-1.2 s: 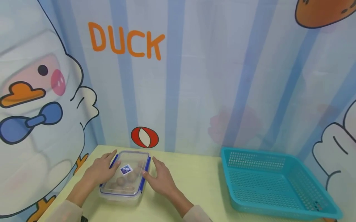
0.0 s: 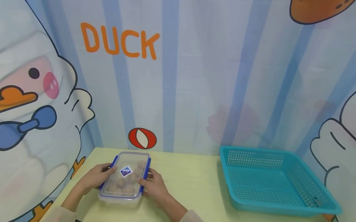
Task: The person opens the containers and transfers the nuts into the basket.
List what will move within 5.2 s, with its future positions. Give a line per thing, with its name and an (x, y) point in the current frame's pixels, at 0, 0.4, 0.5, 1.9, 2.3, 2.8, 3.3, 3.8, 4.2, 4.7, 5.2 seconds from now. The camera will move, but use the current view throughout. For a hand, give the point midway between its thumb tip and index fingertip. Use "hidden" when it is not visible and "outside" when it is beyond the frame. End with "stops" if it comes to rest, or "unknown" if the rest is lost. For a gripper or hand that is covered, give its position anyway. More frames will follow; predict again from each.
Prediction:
clear plastic container with blue latches: (126, 182) (142, 178) (150, 178) (180, 185) (178, 186) (178, 186) (179, 186) stops
clear lid with blue rim and diamond label: (126, 175) (142, 172) (150, 172) (181, 179) stops
left hand: (120, 161) (134, 159) (141, 159) (167, 163) (166, 164) (166, 164) (166, 165) (166, 164) (166, 164) (162, 163) (167, 166)
right hand: (145, 168) (160, 165) (167, 165) (196, 165) (193, 164) (193, 163) (196, 165) (193, 163) (191, 164) (191, 164) (194, 163)

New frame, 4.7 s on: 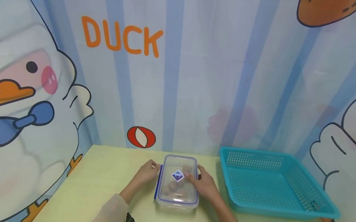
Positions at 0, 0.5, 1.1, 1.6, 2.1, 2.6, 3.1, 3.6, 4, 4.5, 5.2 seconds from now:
clear lid with blue rim and diamond label: (178, 179) (180, 179) (180, 179) (180, 177) (169, 170) (150, 158) (139, 152) (134, 154) (127, 163) (118, 175) (118, 182)
left hand: (161, 162) (167, 166) (167, 166) (167, 164) (157, 158) (139, 147) (127, 138) (119, 139) (115, 152) (109, 165) (108, 172)
right hand: (191, 164) (194, 163) (196, 171) (196, 169) (187, 164) (168, 154) (158, 153) (156, 154) (149, 159) (140, 171) (139, 182)

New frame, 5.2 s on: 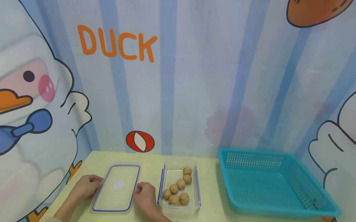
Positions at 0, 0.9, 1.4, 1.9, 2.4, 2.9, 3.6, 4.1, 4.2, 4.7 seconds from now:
walnut: (167, 194) (167, 194) (167, 194) (167, 194) (167, 194) (167, 194) (167, 194) (172, 186) (174, 184) (205, 172)
left hand: (107, 177) (110, 169) (140, 165) (157, 162) (165, 164) stops
right hand: (138, 186) (133, 189) (144, 191) (165, 176) (166, 183) (167, 186) (167, 187) (171, 182) (174, 180) (201, 168)

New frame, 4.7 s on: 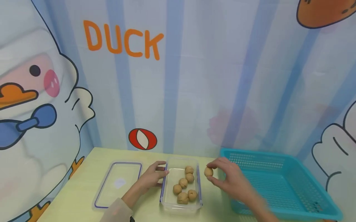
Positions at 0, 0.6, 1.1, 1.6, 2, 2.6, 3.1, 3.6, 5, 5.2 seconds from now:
walnut: (209, 172) (237, 170) (234, 176) (233, 177) (247, 181) (278, 190) stops
walnut: (177, 189) (177, 189) (177, 189) (177, 189) (177, 189) (177, 189) (177, 189) (175, 190) (197, 176) (211, 171)
right hand: (204, 168) (229, 165) (227, 171) (227, 172) (227, 170) (194, 168) (175, 178) (174, 180) (194, 171) (206, 168)

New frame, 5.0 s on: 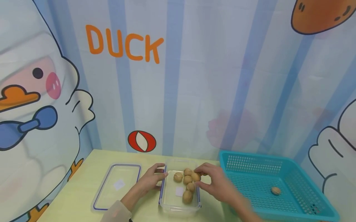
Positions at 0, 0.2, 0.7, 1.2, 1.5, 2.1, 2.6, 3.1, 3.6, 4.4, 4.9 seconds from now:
walnut: (196, 177) (210, 172) (231, 170) (231, 177) (231, 177) (231, 182) stops
right hand: (192, 173) (205, 169) (225, 167) (225, 173) (225, 174) (226, 168) (203, 165) (178, 168) (174, 170) (176, 174) (174, 170)

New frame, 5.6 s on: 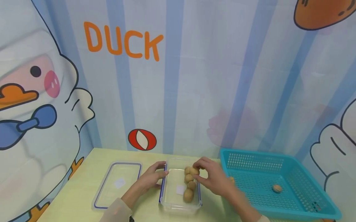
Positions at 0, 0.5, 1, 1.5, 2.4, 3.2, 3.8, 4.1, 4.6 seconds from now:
walnut: (194, 171) (222, 166) (239, 174) (238, 177) (236, 181) (237, 196) stops
right hand: (191, 168) (217, 164) (232, 168) (231, 172) (229, 176) (230, 175) (213, 167) (195, 171) (184, 182)

